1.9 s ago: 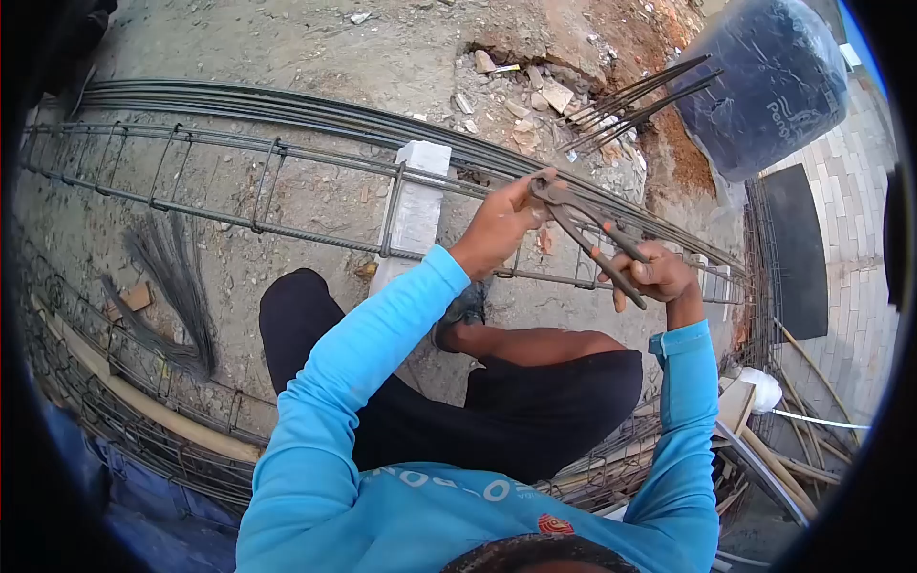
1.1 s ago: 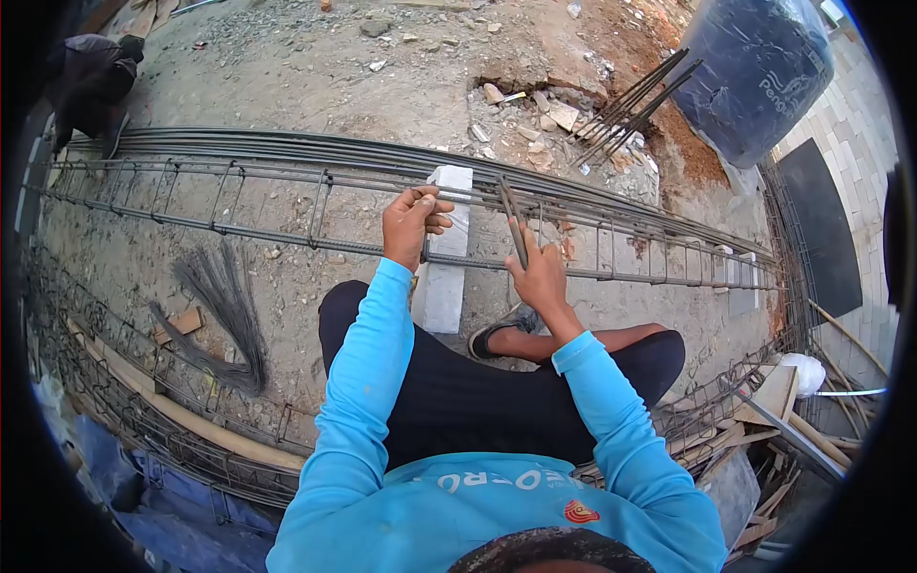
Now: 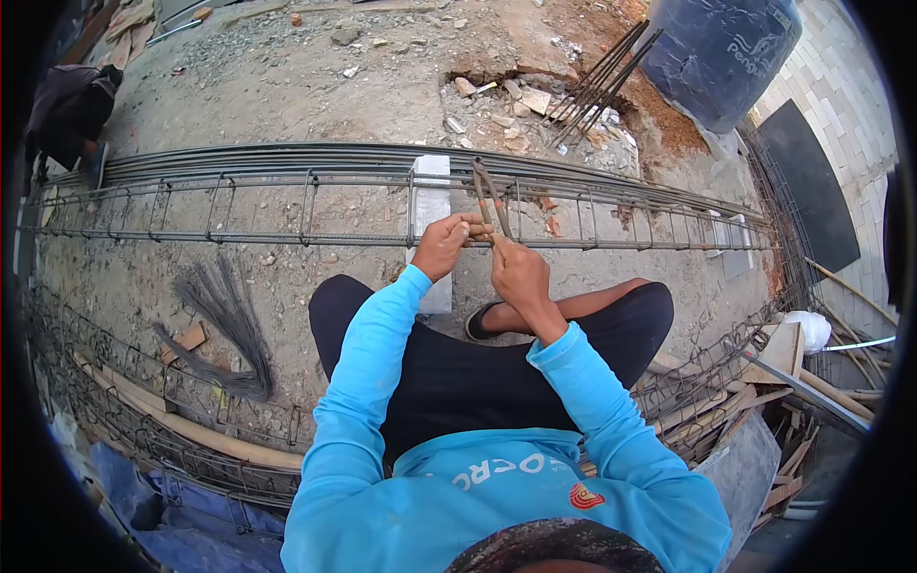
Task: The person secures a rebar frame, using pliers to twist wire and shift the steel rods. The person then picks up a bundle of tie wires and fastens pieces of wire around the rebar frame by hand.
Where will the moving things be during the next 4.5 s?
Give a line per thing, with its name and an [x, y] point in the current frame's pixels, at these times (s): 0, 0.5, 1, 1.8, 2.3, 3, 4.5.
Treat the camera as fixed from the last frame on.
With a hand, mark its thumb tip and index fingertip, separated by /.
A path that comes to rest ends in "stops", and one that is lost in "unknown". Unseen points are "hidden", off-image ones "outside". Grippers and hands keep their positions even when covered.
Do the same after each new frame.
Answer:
short piece of tie wire: hidden hidden [487, 256] [705, 258] [609, 271] [597, 248] [606, 245]
left hand: [465, 223]/[482, 222] [474, 221]/[472, 207] [480, 222]/[487, 241] [594, 251]/[588, 237] [605, 242]/[593, 243] [603, 243]/[587, 238] [600, 242]/[597, 239]
right hand: [499, 249]/[498, 234] [487, 258]/[478, 254] [504, 272]/[492, 270] [701, 270]/[694, 263] [613, 287]/[607, 283] [593, 259]/[587, 254] [614, 257]/[613, 262]

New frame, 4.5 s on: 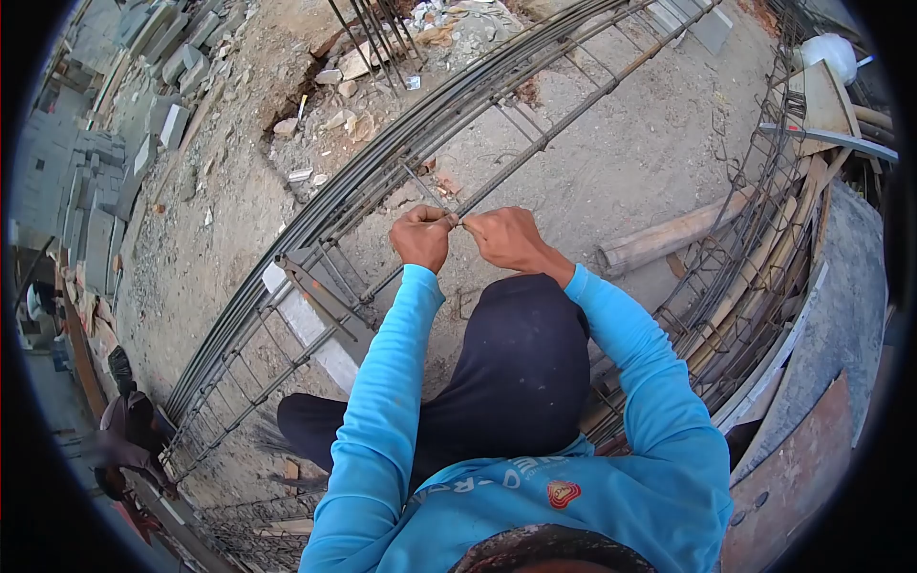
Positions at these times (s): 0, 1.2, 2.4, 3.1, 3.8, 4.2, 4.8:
rusty steel pliers: [318, 297] [318, 297] [318, 297] [318, 297] [318, 297] [307, 285] [323, 269]
short piece of tie wire: [457, 219] [443, 206] [455, 227] [457, 215] [455, 221] [455, 221] hidden
left hand: [450, 218]/[444, 217] [452, 224]/[447, 225] [449, 220]/[449, 212] [447, 221]/[445, 215] [416, 220]/[412, 206] [322, 277]/[294, 279] [357, 280]/[319, 237]
right hand: [474, 229]/[481, 232] [456, 185]/[452, 180] [461, 249]/[461, 242] [464, 213]/[481, 215] [483, 250]/[489, 258] [596, 241]/[583, 244] [391, 298]/[391, 275]

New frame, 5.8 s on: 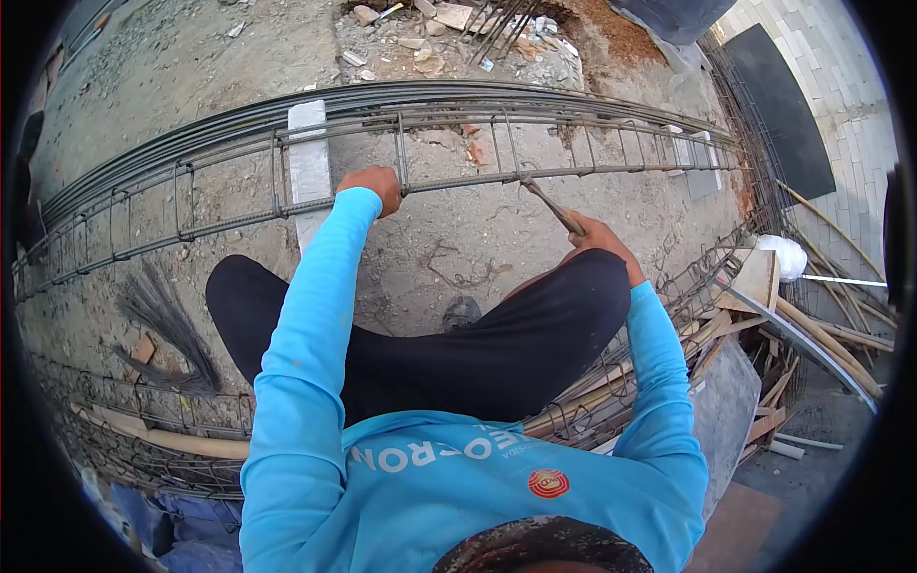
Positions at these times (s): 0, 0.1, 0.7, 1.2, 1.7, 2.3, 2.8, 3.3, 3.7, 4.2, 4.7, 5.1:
rusty steel pliers: [553, 208] [551, 208] [539, 216] [519, 215] [511, 214] [511, 216] [515, 224] [526, 229] [547, 216] [551, 180] [549, 164] [556, 205]
short piece of tie wire: [521, 178] [519, 177] [519, 180] [509, 180] [501, 181] [502, 181] [513, 180] [518, 182] [523, 181] [509, 179] [513, 179] [521, 181]
right hand: [571, 238]/[563, 207] [571, 240]/[561, 208] [545, 245]/[547, 245] [520, 241]/[535, 241] [514, 242]/[527, 236] [520, 249]/[518, 236] [524, 257]/[518, 246] [523, 275]/[527, 263] [565, 258]/[557, 265] [577, 179]/[573, 160] [582, 154]/[567, 141] [573, 240]/[582, 218]

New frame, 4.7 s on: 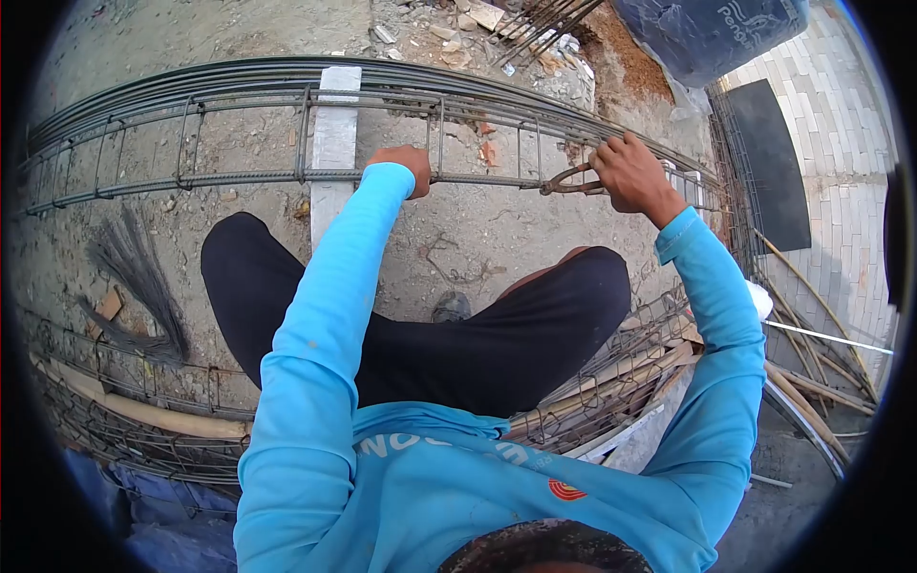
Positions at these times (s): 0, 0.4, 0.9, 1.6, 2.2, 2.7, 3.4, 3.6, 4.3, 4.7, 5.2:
rusty steel pliers: [576, 179] [566, 218] [534, 224] [533, 222] [548, 174] [484, 128] [486, 140] stops
large bundle of tie wires: [146, 282] [146, 282] [146, 282] [146, 282] [146, 282] [135, 304] [131, 293] [95, 309] [133, 388] [141, 385] [144, 387]
left hand: [412, 181]/[408, 176] [414, 183]/[408, 175] [414, 182]/[406, 173] [425, 187]/[410, 176] [421, 198]/[419, 163] [162, 322]/[137, 334] [160, 329]/[151, 333] [112, 338]/[108, 343] [141, 404]/[148, 389] [151, 401]/[157, 388] [151, 401]/[157, 384]
right hand: [614, 176]/[602, 162] [580, 253]/[591, 234] [561, 280]/[572, 263] [542, 297]/[550, 281] [569, 216]/[564, 210] [485, 167]/[510, 168] [463, 195]/[467, 206] [430, 207]/[429, 217] [169, 412]/[169, 394] [172, 411]/[173, 398] [179, 399]/[185, 390]

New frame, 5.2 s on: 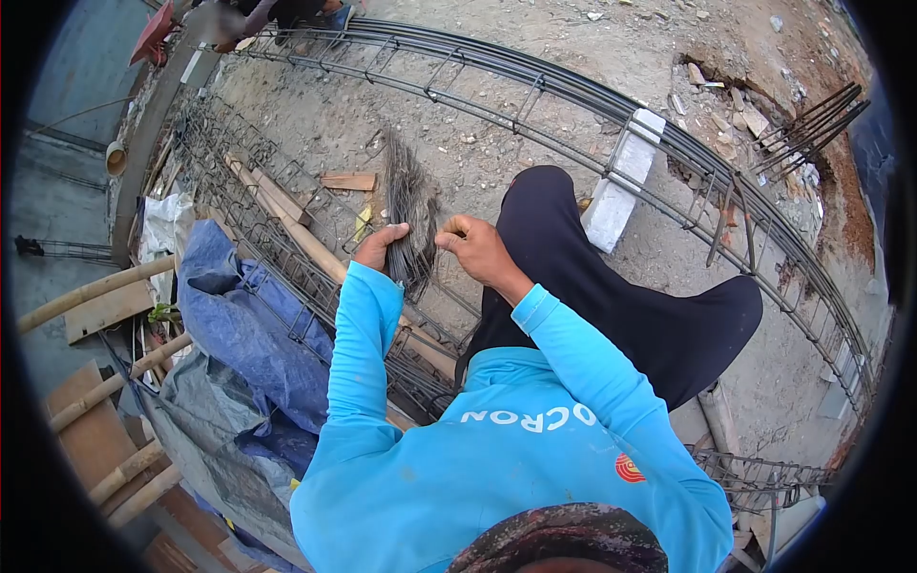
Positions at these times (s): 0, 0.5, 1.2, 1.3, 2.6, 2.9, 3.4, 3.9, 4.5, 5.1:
large bundle of tie wires: [408, 215] [399, 211] [320, 170] [327, 152] [456, 197] stops
small bunch of thin wire strands: hidden [430, 240] [718, 189] [740, 204] [657, 238] [783, 231] [867, 115] [754, 173] [646, 148] [688, 216]
left hand: [402, 227]/[414, 224] [401, 218]/[415, 218] [340, 187]/[341, 188] [361, 180]/[347, 180] [656, 227]/[627, 205] [679, 261]/[682, 251] [718, 278]/[718, 260] [750, 151]/[766, 152] [551, 88]/[557, 76] [693, 188]/[692, 178]
right hand: [440, 238]/[445, 239] [429, 249]/[438, 244] [818, 184]/[794, 167] [859, 211]/[847, 198] [667, 248]/[670, 246] [880, 227]/[874, 214] unknown

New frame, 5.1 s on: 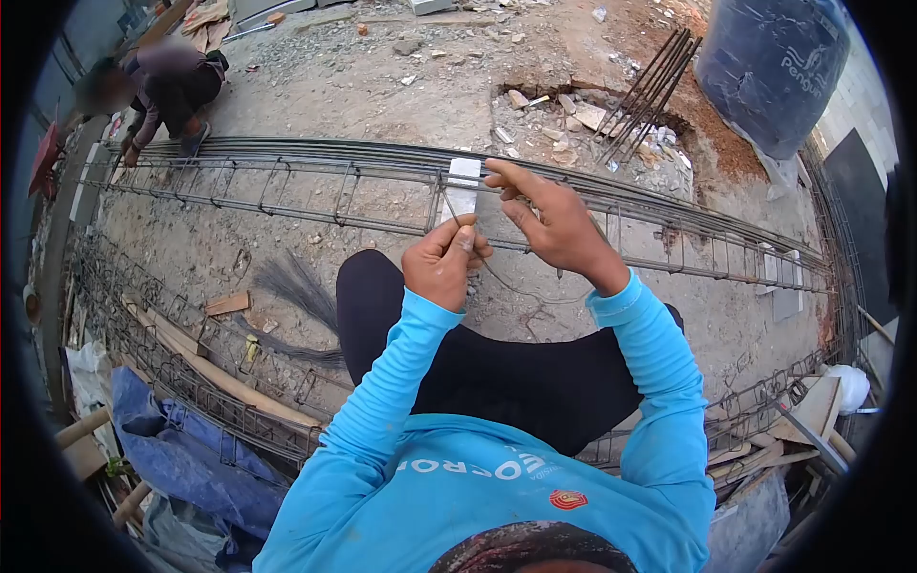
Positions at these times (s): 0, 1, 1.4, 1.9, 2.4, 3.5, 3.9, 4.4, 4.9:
small bunch of thin wire strands: [476, 255] [499, 247] [499, 249] [443, 208] [447, 210] [536, 198] [508, 197] [533, 194] [512, 206]
left hand: [468, 229]/[472, 218] [504, 239]/[505, 229] [502, 244]/[507, 238] [431, 185]/[443, 178] [397, 186]/[430, 167] [521, 176]/[536, 149] [455, 166]/[477, 141] [513, 215]/[515, 204] [488, 169]/[497, 153]
right hand: [513, 208]/[496, 162] [520, 210]/[496, 193] [523, 217]/[499, 202] [477, 247]/[464, 224] [504, 245]/[488, 236] [564, 228]/[548, 231] [567, 211]/[556, 201] [568, 207]/[564, 194] [535, 241]/[518, 227]

